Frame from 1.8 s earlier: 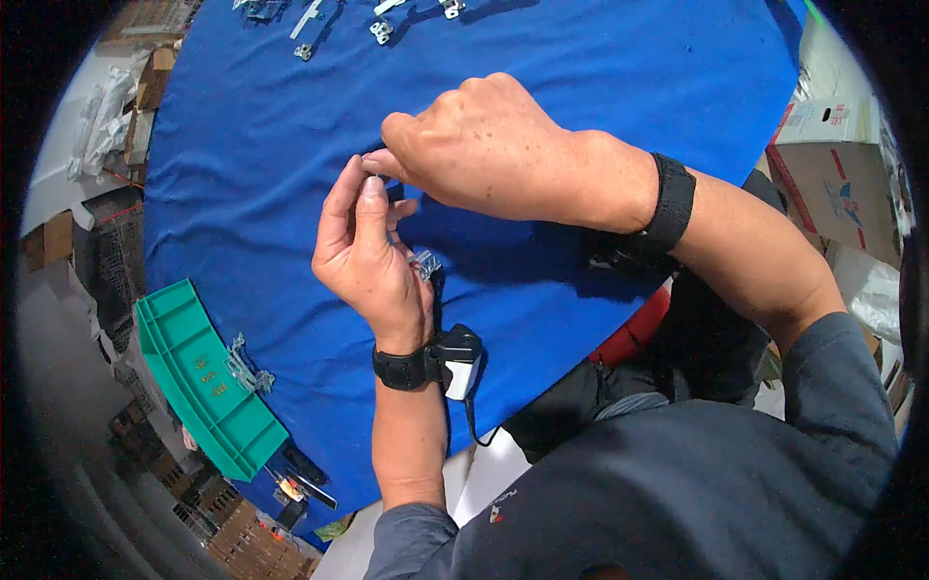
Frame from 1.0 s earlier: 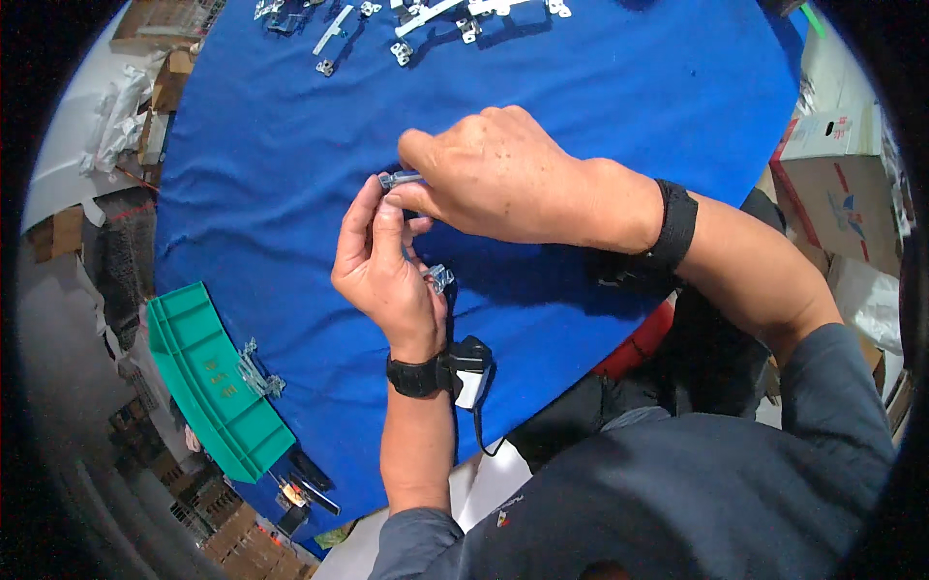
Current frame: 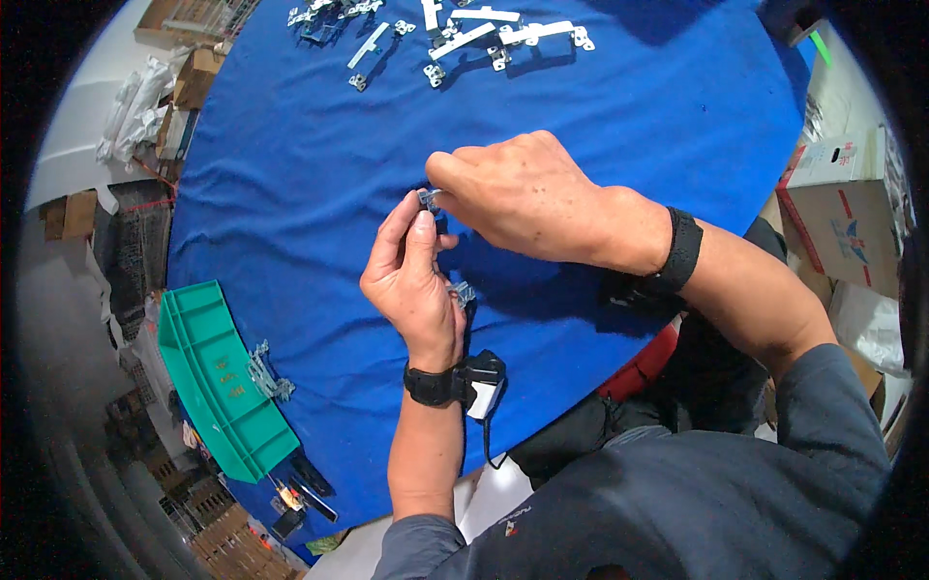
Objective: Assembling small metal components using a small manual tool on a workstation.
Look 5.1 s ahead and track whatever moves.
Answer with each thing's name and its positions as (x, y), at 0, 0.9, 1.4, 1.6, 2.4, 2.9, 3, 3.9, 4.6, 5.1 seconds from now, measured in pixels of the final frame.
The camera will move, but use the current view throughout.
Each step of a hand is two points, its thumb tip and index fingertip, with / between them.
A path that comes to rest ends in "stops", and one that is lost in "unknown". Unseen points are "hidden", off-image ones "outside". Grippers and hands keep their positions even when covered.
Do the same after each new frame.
silver metal hinge bracket: (438, 254) (437, 252) (436, 253) (434, 253) (453, 267) (423, 199) (420, 200) (424, 251) (442, 234) (445, 225)
thin metal hand tool: (440, 193) (442, 195) (444, 196) (442, 196) (436, 195) (465, 143) (462, 150) (470, 230) (475, 162) (472, 152)
left hand: (425, 216)/(413, 193) (423, 216)/(414, 193) (416, 218)/(407, 195) (415, 218)/(406, 195) (433, 213)/(385, 182) (369, 233)/(369, 183) (388, 227)/(362, 186) (379, 220)/(379, 187) (422, 186)/(425, 170) (418, 183)/(419, 165)
right hand: (452, 204)/(461, 184) (451, 206)/(465, 187) (442, 205)/(458, 188) (446, 199)/(465, 185) (436, 201)/(442, 186) (456, 151)/(470, 141) (455, 158)/(470, 149) (468, 240)/(473, 229) (466, 170)/(478, 160) (463, 161)/(473, 152)

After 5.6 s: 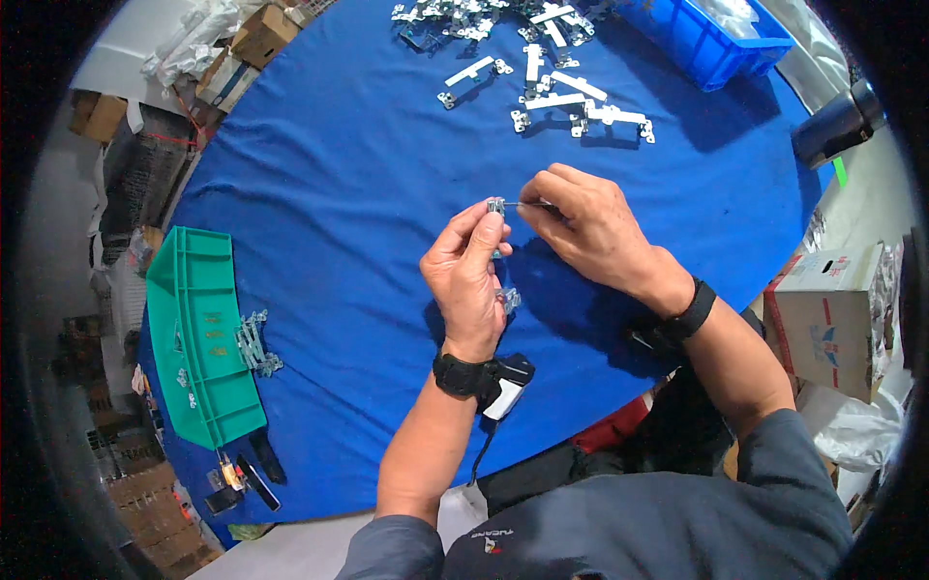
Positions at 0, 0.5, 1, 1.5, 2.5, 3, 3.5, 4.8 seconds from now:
left hand: (489, 216)/(489, 201) (495, 217)/(491, 202) (500, 209)/(493, 192) (507, 206)/(500, 189) (501, 201)/(498, 188) stops
right hand: (528, 210)/(537, 203) (525, 210)/(537, 202) (524, 208)/(543, 196) (524, 201)/(547, 195) (534, 200)/(557, 193) (535, 200)/(558, 192) (535, 206)/(548, 193) (526, 205)/(551, 200)

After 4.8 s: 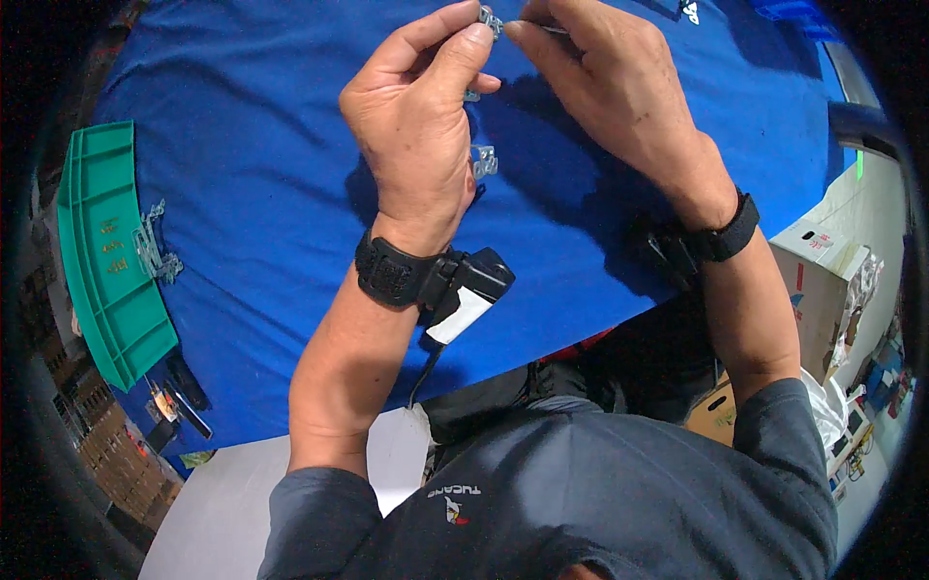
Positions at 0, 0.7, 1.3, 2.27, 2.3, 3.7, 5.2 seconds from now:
silver metal hinge bracket: (473, 97) (469, 96) (468, 96) (469, 96) (468, 96) (455, 103) (462, 102)
thin metal hand tool: (546, 28) (544, 27) (543, 25) (505, 27) (503, 27) (535, 28) (506, 31)
left hand: (480, 29)/(477, 9) (470, 30)/(460, 10) (475, 29)/(464, 8) (477, 30)/(466, 11) (476, 30)/(465, 11) (457, 44)/(446, 22) (469, 46)/(462, 23)
right hand: (524, 33)/(563, 33) (523, 33)/(560, 29) (533, 34)/(561, 23) (521, 33)/(563, 32) (521, 32)/(564, 33) (530, 36)/(545, 26) (518, 37)/(554, 42)

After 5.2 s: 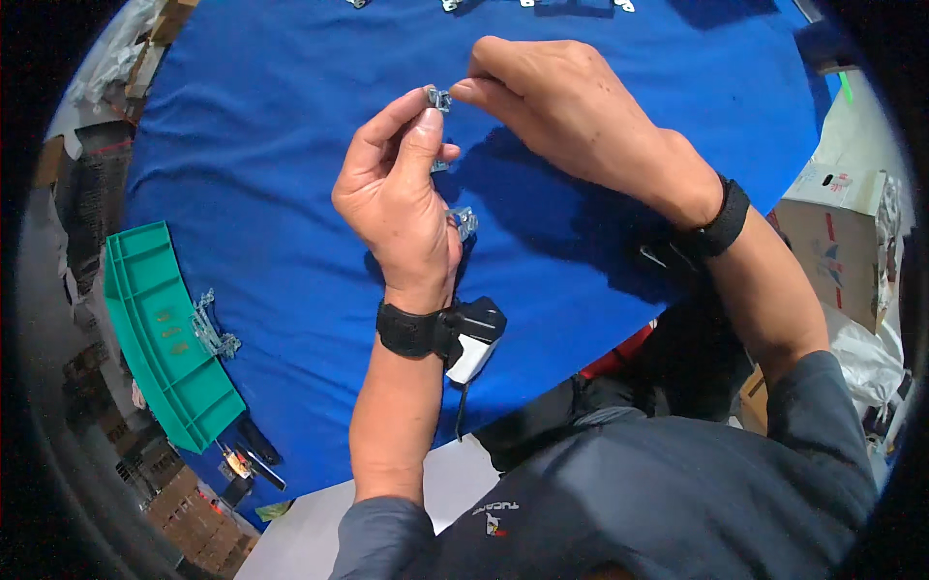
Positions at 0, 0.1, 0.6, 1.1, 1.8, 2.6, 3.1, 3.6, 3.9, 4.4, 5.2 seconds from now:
silver metal hinge bracket: (440, 168) (440, 168) (437, 168) (464, 159) (468, 182) (473, 207) (435, 163) (435, 164) (438, 160) (434, 162) (447, 158)
thin metal hand tool: (456, 91) (453, 92) (469, 87) (480, 86) (503, 73) (492, 80) hidden hidden hidden hidden hidden
left hand: (429, 116)/(417, 96) (427, 116)/(414, 95) (428, 110)/(426, 91) (457, 112)/(452, 89) (454, 95)/(456, 78) (451, 103)/(443, 79) (428, 107)/(418, 83) (427, 98)/(420, 79) (428, 98)/(420, 78) (425, 99)/(416, 78) (431, 99)/(424, 80)
right hand: (467, 95)/(502, 86) (463, 92)/(500, 86) (471, 96)/(487, 79) (481, 79)/(526, 87) (482, 77)/(506, 70) (466, 82)/(512, 84) (460, 79)/(510, 82) (460, 93)/(483, 81) (443, 80)/(479, 85) (459, 100)/(502, 95) (466, 80)/(512, 84)

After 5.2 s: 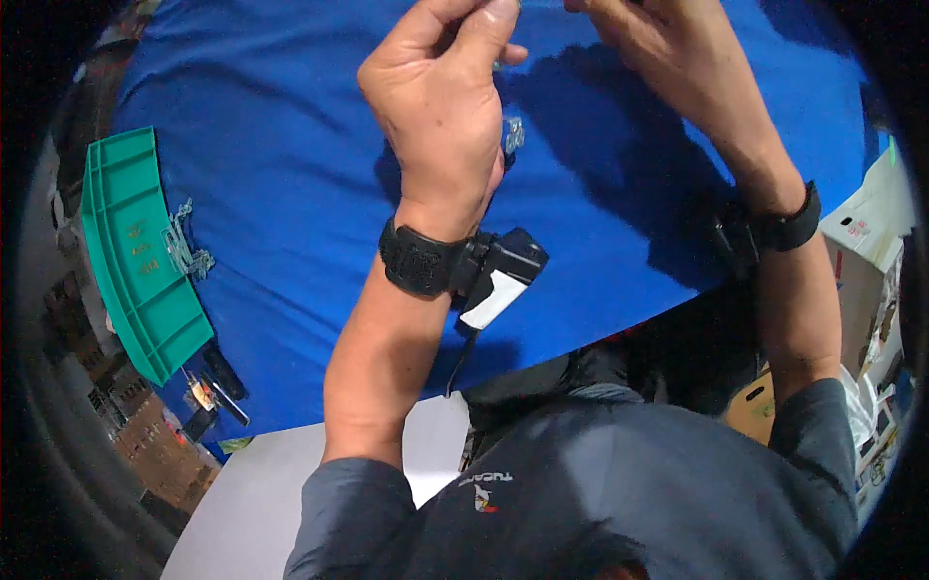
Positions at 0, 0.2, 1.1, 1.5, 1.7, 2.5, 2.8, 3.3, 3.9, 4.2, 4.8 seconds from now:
left hand: (504, 0)/outside (498, 3)/outside (520, 5)/outside stops
right hand: outside/(608, 10) outside outside outside (562, 0)/outside (573, 2)/(593, 0) outside (568, 1)/outside outside outside/(577, 3) outside/(576, 6)

